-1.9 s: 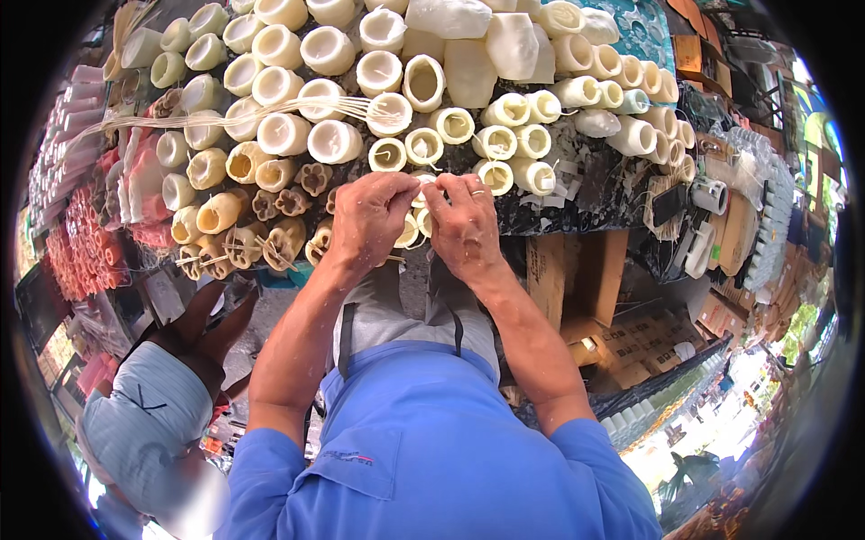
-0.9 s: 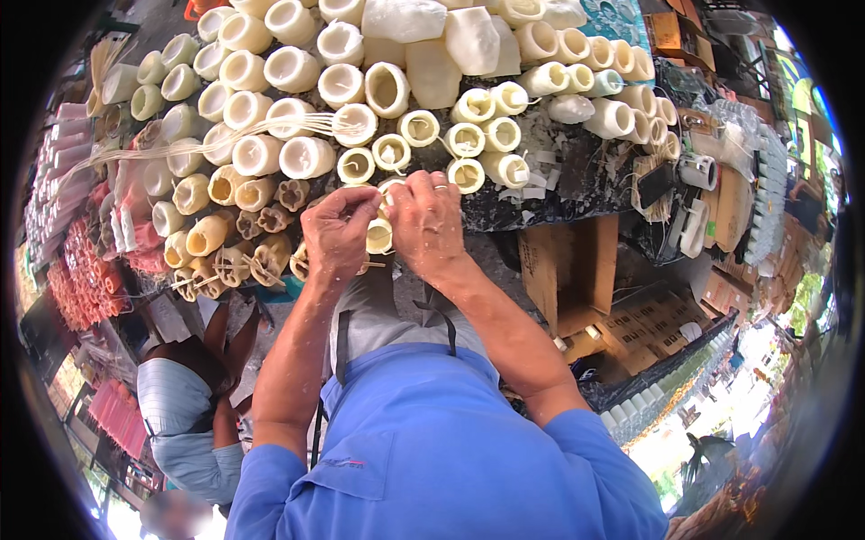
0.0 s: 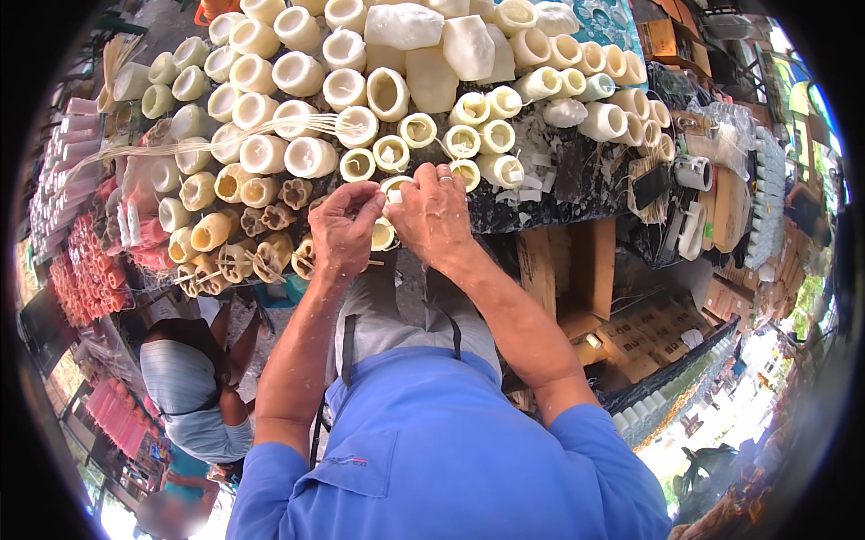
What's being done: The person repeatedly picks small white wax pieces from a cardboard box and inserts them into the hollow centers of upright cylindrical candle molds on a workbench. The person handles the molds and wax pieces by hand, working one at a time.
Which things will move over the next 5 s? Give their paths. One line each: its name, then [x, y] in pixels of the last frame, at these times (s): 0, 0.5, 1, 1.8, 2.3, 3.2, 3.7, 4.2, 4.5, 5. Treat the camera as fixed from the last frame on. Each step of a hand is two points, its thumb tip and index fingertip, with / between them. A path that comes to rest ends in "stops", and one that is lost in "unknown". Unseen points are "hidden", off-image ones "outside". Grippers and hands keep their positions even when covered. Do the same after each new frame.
white wax piece: [393, 196] [396, 194] [467, 272] [456, 215] [462, 215] [459, 215] [464, 225] [479, 253] [428, 216] [402, 203]
small knife: hidden hidden hidden [596, 162] [475, 222] [545, 207] hidden hidden hidden hidden
left hand: [380, 197]/[376, 188] [378, 198]/[372, 187] [462, 287]/[461, 267] [454, 217]/[453, 207] [457, 216]/[456, 208] [461, 217]/[455, 207] [458, 223]/[454, 221] [421, 255]/[414, 236] [370, 229]/[369, 225] [389, 218]/[381, 209]
right hand: [397, 209]/[408, 196] [398, 204]/[410, 195] [472, 282]/[470, 272] [590, 173]/[596, 178] [475, 239]/[480, 242] [550, 204]/[557, 204] [523, 215]/[535, 191] [471, 265]/[468, 244] [434, 221]/[430, 203] [423, 214]/[409, 197]

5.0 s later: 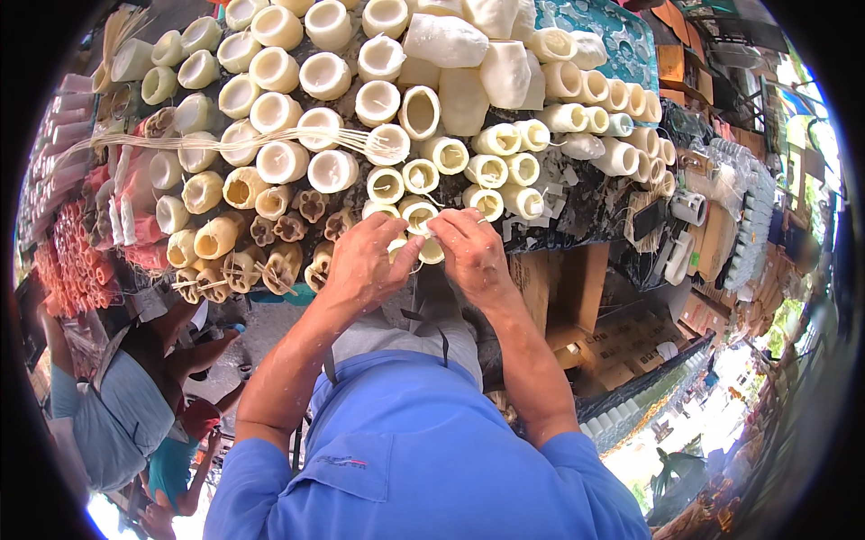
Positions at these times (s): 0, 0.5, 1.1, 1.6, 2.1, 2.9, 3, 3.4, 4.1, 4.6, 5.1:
white wax piece: hidden hidden hidden [506, 232] [479, 240] [425, 216] hidden hidden hidden hidden hidden
white wax piece: hidden hidden hidden hidden hidden hidden hidden hidden [491, 261] [431, 257] hidden
left hand: [412, 242]/[403, 231] [412, 231]/[404, 212] [411, 227]/[409, 200] [421, 245]/[422, 222] [414, 259]/[425, 241] [417, 256]/[428, 239] [416, 255]/[426, 238] [414, 256]/[412, 235] [412, 260]/[408, 249] [424, 270]/[420, 266] [424, 261]/[422, 254]
right hand: [445, 239]/[434, 223] [435, 233]/[427, 223] [428, 232]/[423, 224] [500, 247]/[508, 244] [486, 252]/[492, 242] [434, 225]/[427, 211] [428, 224]/[421, 210] [536, 230]/[542, 223] [489, 268]/[494, 255] [436, 259]/[441, 241] [534, 224]/[544, 218]

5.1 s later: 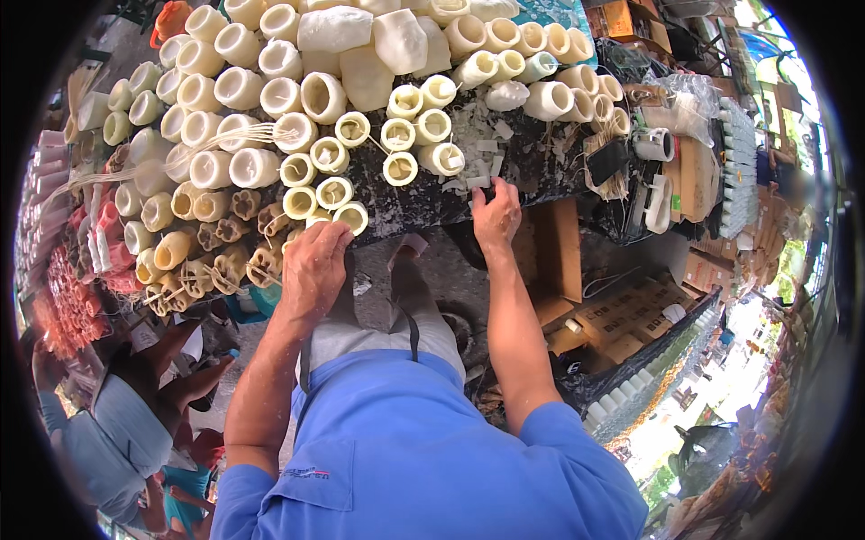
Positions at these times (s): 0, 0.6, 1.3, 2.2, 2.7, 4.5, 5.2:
white wax piece: [496, 166] [468, 184] [356, 222] hidden hidden hidden hidden
white wax piece: hidden hidden hidden [478, 191] [353, 218] [350, 228] [350, 219]
left hand: [346, 236]/[344, 230] [340, 216]/[341, 212] [345, 212]/[346, 209] [345, 215]/[343, 213] [338, 217]/[339, 213] [343, 216]/[341, 214] [317, 227]/[313, 212]
right hand: [479, 190]/[490, 181] [463, 186]/[474, 184] [354, 239]/[359, 222] [479, 203]/[488, 195] [373, 228]/[361, 214] [362, 243]/[358, 231] [456, 218]/[461, 211]

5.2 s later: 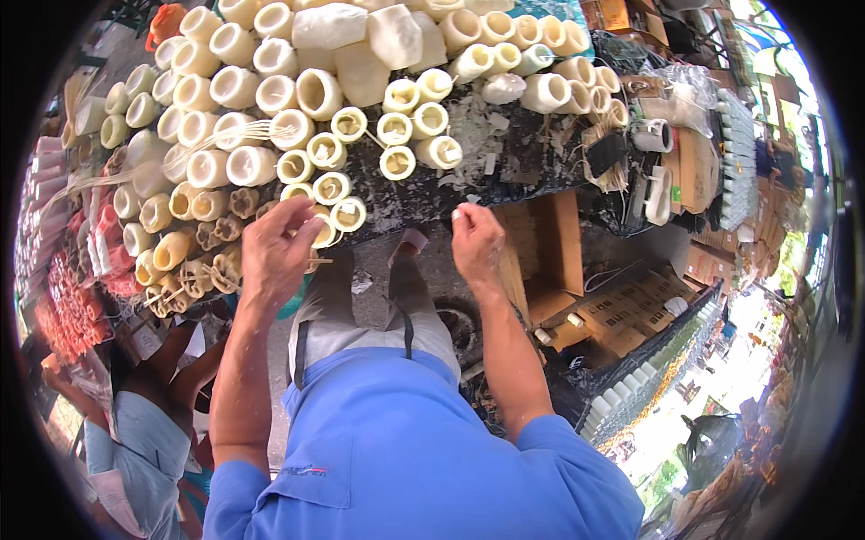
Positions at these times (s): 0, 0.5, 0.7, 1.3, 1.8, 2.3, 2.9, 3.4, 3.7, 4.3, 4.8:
white wax piece: hidden [495, 162] [492, 183] [360, 182] [324, 165] [303, 160] hidden hidden hidden hidden hidden
white wax piece: hidden hidden hidden hidden hidden hidden hidden hidden [479, 145] [296, 168] hidden
left hand: [315, 223]/[311, 208] [322, 301]/[311, 300] [326, 284]/[309, 278] [292, 169]/[283, 167] [288, 171]/[282, 167] [283, 177]/[285, 171] [285, 163]/[286, 159] [279, 158]/[278, 153] [282, 157]/[282, 152] [289, 151]/[293, 143] [284, 163]/[288, 159]
right hand: [455, 212]/[460, 205] [488, 166]/[498, 164] [487, 189]/[495, 183] [374, 195]/[380, 173] [337, 172]/[337, 152] [313, 168]/[312, 154] [395, 207]/[405, 190] [499, 131]/[504, 117] [475, 155]/[477, 139] [298, 180]/[299, 164] [331, 185]/[342, 180]

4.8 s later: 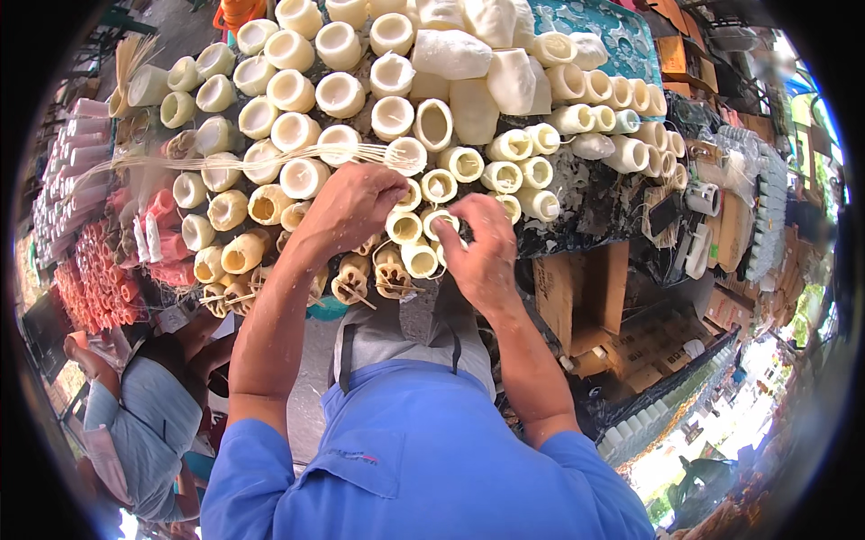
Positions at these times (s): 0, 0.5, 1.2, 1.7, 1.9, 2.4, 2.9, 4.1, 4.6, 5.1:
left hand: [400, 193]/[400, 188] [390, 206]/[388, 200] [502, 309]/[493, 303] [522, 325]/[523, 308] [536, 332]/[540, 316] [549, 284]/[549, 270] [537, 231]/[528, 230] [536, 269]/[535, 261] [536, 276]/[538, 266] [566, 311]/[569, 302]
right hand: [443, 223]/[456, 221] [546, 258]/[555, 257] [530, 256]/[539, 243] [553, 274]/[559, 272] [543, 253]/[566, 243] [550, 245]/[561, 237] [548, 241]/[552, 232] [550, 254]/[551, 256] [535, 284]/[536, 280] [568, 304]/[565, 294]

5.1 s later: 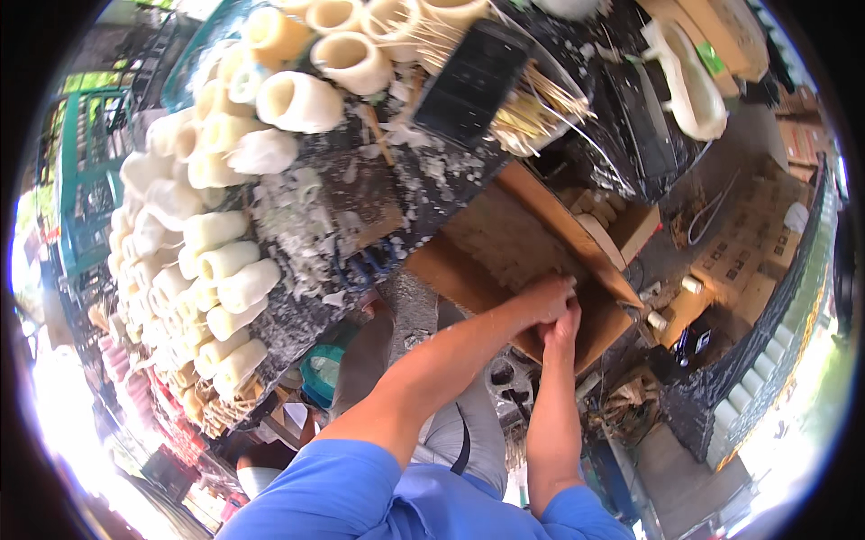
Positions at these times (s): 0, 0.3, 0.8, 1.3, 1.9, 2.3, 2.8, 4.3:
handful of white wax pieces: [568, 292] [558, 281] [344, 191] [308, 205] stops
white wax stick: hidden hidden hidden [353, 293] [228, 395] [192, 364] [184, 340] hidden
left hand: [558, 303]/[562, 284] [559, 291]/[554, 271] [340, 217]/[326, 182] [361, 327]/[344, 296] [244, 415]/[238, 399] [197, 347]/[197, 338] [207, 346]/[210, 343] [216, 360]/[206, 356]
right hand: [565, 287]/[555, 275] [560, 270]/[536, 261] [383, 179]/[388, 163] [343, 288]/[341, 262] [223, 403]/[215, 377] [189, 368]/[186, 345] [189, 346]/[181, 330] [215, 340]/[208, 338]

